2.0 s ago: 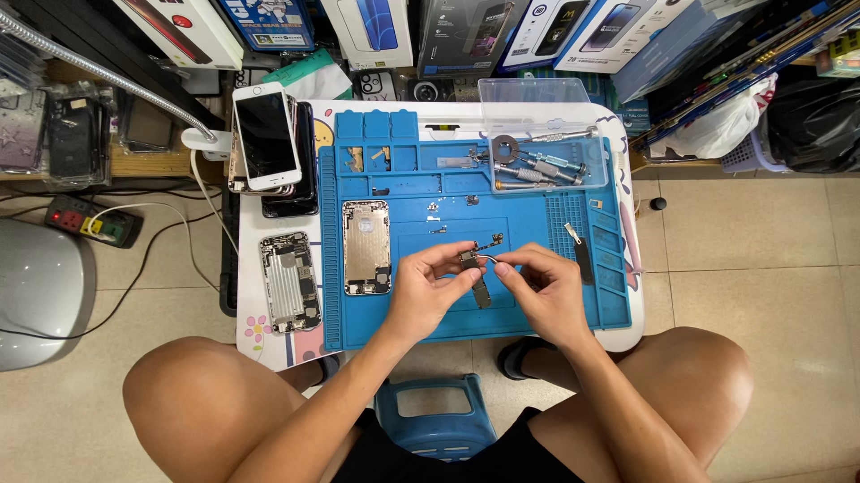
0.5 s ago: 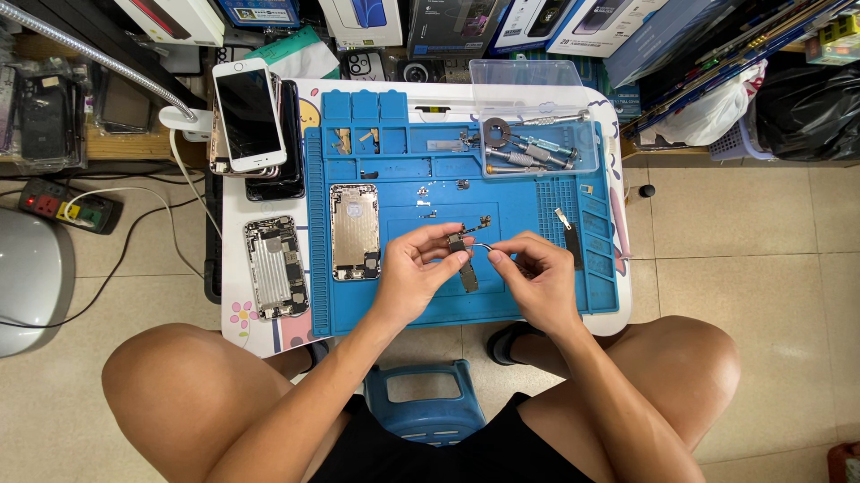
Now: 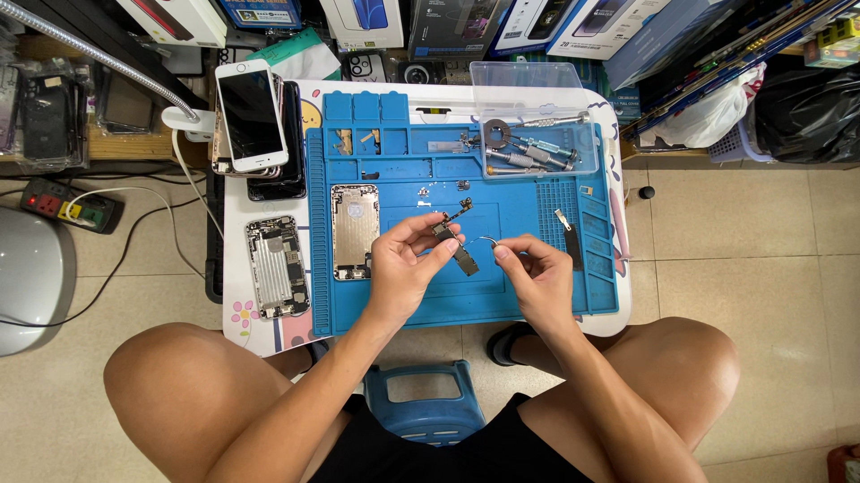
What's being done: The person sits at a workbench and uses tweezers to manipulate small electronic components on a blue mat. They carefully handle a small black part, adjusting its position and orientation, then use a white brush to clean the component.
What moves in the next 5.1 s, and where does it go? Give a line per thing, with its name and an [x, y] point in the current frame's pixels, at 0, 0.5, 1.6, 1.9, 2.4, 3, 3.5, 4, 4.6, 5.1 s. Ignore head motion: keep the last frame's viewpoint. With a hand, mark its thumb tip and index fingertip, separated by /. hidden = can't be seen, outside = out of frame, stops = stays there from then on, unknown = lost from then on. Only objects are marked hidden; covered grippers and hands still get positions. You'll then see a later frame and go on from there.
small black phone logic board: [453, 240] [456, 249] [466, 259] [460, 254] [473, 275] [473, 276] [473, 276] [469, 275] [467, 267] [450, 252]
curved metal tweezers: [508, 250] [540, 236] [530, 254] [514, 274] [516, 277] [510, 279] [508, 281] [504, 282] [517, 268] [499, 265]
left hand: [458, 245]/[446, 216] [461, 249]/[451, 218] [471, 263]/[465, 223] [464, 256]/[456, 215] [478, 276]/[484, 241] [478, 280]/[483, 246] [480, 280]/[484, 245] [477, 279]/[479, 248] [475, 270]/[475, 242] [457, 255]/[453, 231]
right hand: [496, 248]/[491, 244] [541, 230]/[522, 234] [494, 256]/[493, 256] [478, 283]/[477, 283] [499, 272]/[490, 272] [496, 268]/[489, 267] [496, 268]/[490, 270] [491, 269]/[485, 270] [499, 270]/[503, 263] [498, 266]/[495, 268]

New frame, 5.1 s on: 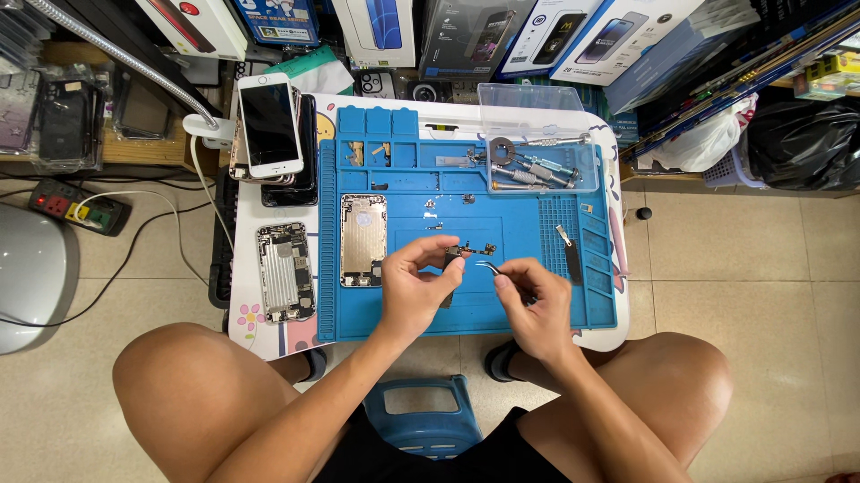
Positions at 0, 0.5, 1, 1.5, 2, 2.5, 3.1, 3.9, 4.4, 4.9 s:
right hand: [502, 275]/[498, 277] [487, 275]/[484, 276] stops

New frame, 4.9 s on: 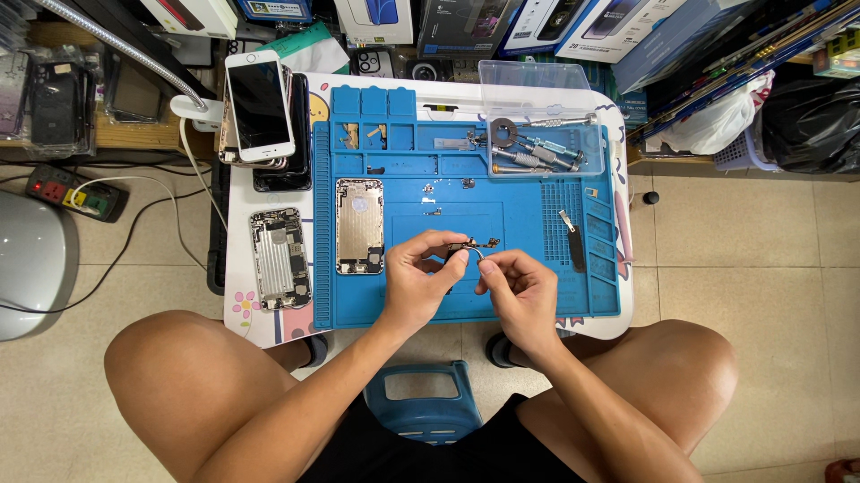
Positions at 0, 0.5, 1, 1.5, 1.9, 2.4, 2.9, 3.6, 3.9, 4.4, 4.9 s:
small black phone logic board: [454, 254] [458, 260] [457, 259] [467, 254] [462, 253] [456, 256] [451, 258] [455, 259] [457, 255] [462, 221] [466, 231]
curved metal tweezers: [485, 263] [492, 263] [492, 258] [496, 252] [493, 252] [489, 254] [484, 252] [489, 251] [499, 245] [505, 204] [503, 219]
left hand: [467, 253]/[465, 238] [471, 252]/[470, 238] [465, 247]/[466, 232] [472, 244]/[474, 232] [467, 239]/[467, 232] [457, 242]/[461, 236] [458, 239]/[458, 232] [465, 239]/[465, 230] [466, 236]/[467, 226] [476, 201]/[474, 186] [477, 214]/[477, 200]
right hand: [483, 262]/[478, 264] [487, 261]/[484, 266] [485, 254]/[481, 265] [492, 250]/[488, 262] [487, 249]/[483, 259] [477, 251]/[476, 263] [472, 246]/[472, 261] [481, 247]/[481, 263] [485, 241]/[485, 258] [495, 201]/[493, 216] [497, 215]/[485, 221]

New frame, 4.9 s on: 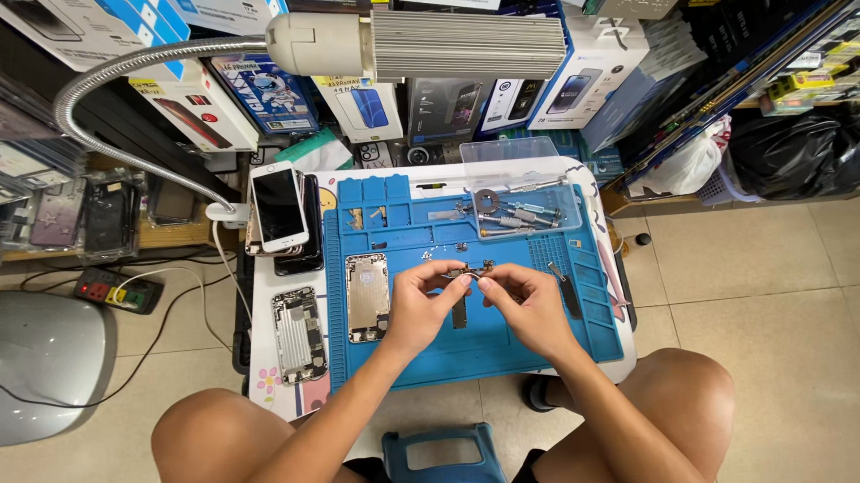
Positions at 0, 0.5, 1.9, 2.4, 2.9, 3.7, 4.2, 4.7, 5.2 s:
small black phone logic board: [460, 294] [459, 291] [483, 295] [473, 293] [470, 295] [470, 299] [470, 295] stops
curved metal tweezers: [489, 280] [490, 282] [518, 304] [511, 299] [510, 299] hidden hidden hidden hidden
left hand: [467, 278]/[466, 265] [469, 278]/[470, 265] [483, 294]/[486, 288] [478, 295]/[481, 284] stops
right hand: [483, 277]/[474, 283] [483, 277]/[475, 280] [491, 289]/[500, 309] [488, 290]/[492, 304] [486, 291]/[475, 299] [484, 292]/[469, 297] [480, 292]/[467, 291] [480, 294]/[469, 288] [480, 292]/[470, 297]

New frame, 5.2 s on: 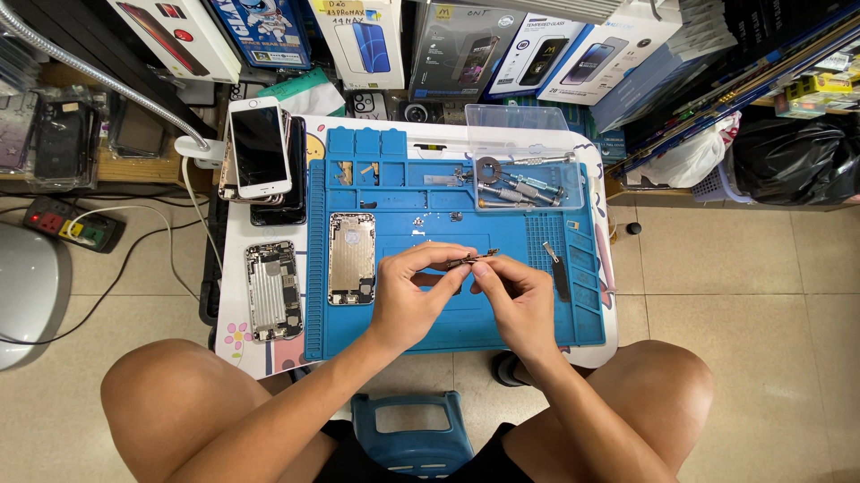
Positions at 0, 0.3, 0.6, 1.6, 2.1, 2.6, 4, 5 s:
small black phone logic board: [461, 264] [462, 266] [463, 268] [457, 273] [446, 269] [444, 260] [465, 272] [477, 283]
curved metal tweezers: hidden hidden hidden [489, 267] [487, 250] [479, 280] [481, 311] [490, 323]
left hand: [471, 268]/[473, 253] [472, 269]/[474, 254] [471, 269]/[474, 255] [467, 264]/[466, 246] [446, 247]/[449, 235] [443, 245]/[446, 236] [459, 260]/[465, 252] [470, 276]/[473, 271]
right hand: [475, 266]/[463, 270] [476, 266]/[465, 278] [474, 264]/[464, 280] [480, 263]/[466, 257] [488, 253]/[477, 246] [451, 283]/[459, 265] [462, 279]/[462, 263] [473, 284]/[473, 275]

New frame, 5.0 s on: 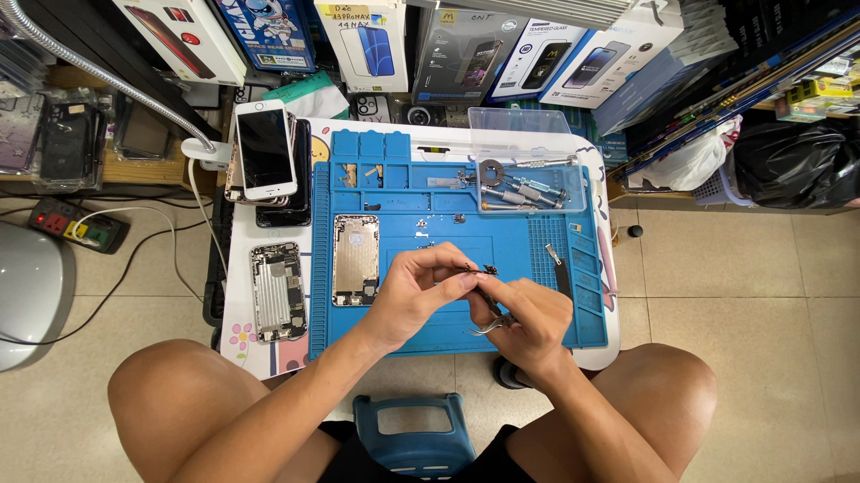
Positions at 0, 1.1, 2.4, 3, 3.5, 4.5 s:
small black phone logic board: [481, 286] [461, 271] [440, 202] [452, 194] [450, 197] [472, 198]
curved metal tweezers: [494, 325] [497, 307] [327, 399] outside outside [397, 413]
left hand: [475, 278]/[477, 273] [457, 254]/[460, 247] [439, 181]/[435, 174] [450, 165]/[448, 159] [447, 168]/[443, 163] [472, 171]/[469, 166]
right hand: [478, 287]/[478, 278] [469, 285]/[464, 268] [342, 389]/[335, 393] outside outside/[320, 441] [389, 389]/[386, 386]

